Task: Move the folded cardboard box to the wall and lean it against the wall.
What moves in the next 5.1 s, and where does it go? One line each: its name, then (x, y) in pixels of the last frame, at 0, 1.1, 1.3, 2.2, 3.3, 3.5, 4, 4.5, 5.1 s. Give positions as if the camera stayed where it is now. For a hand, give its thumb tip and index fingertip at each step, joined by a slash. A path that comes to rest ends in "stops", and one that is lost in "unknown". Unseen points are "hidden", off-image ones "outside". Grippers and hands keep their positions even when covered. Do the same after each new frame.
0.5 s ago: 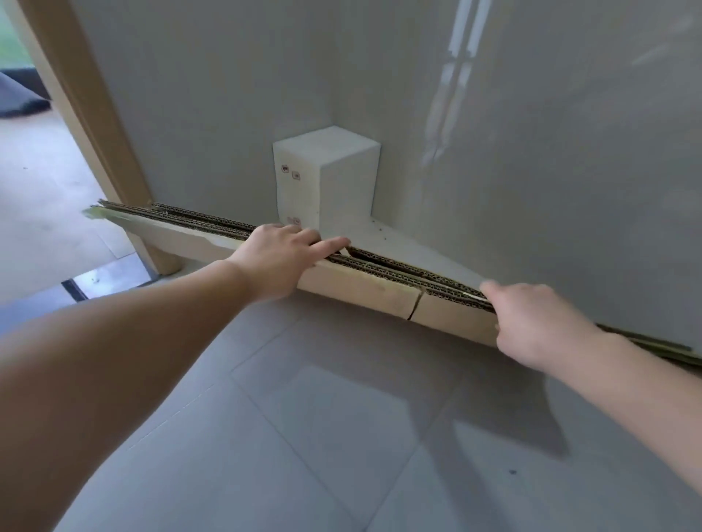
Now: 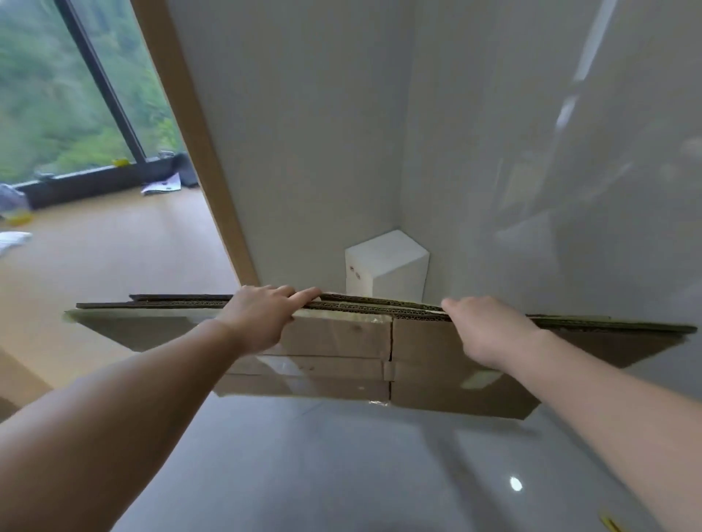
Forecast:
folded brown cardboard box: (378, 353) hidden hidden hidden outside outside outside outside outside
right hand: (473, 320)/(455, 319) outside unknown

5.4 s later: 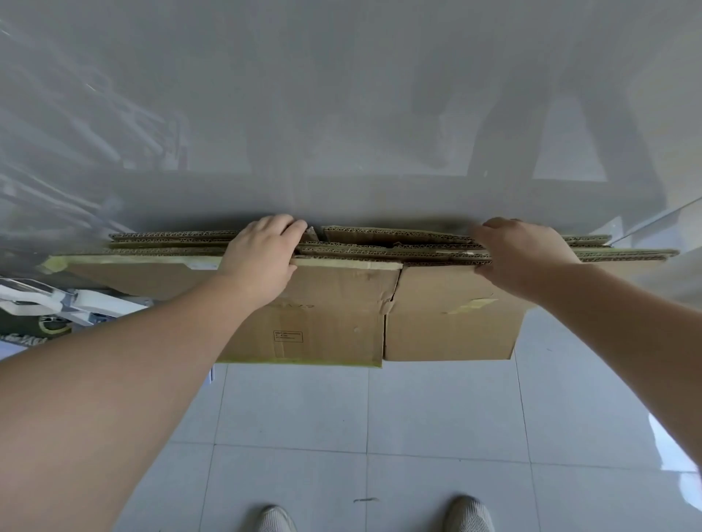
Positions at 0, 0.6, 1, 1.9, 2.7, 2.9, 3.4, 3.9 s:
folded brown cardboard box: (375, 302) (374, 306) (373, 303) (376, 287) (374, 291) (376, 291) (378, 296) (380, 298)
left hand: (295, 261)/(299, 218) (296, 279)/(301, 239) (293, 273)/(295, 248) (290, 235)/(283, 228) (320, 249)/(315, 217) (333, 251)/(327, 217) (338, 242)/(333, 231) (343, 232)/(346, 222)
right hand: (475, 262)/(472, 233) (477, 280)/(468, 226) (488, 272)/(481, 262) (478, 249)/(480, 222) (467, 257)/(472, 219) (464, 261)/(469, 221) (475, 247)/(472, 242) (479, 240)/(468, 223)

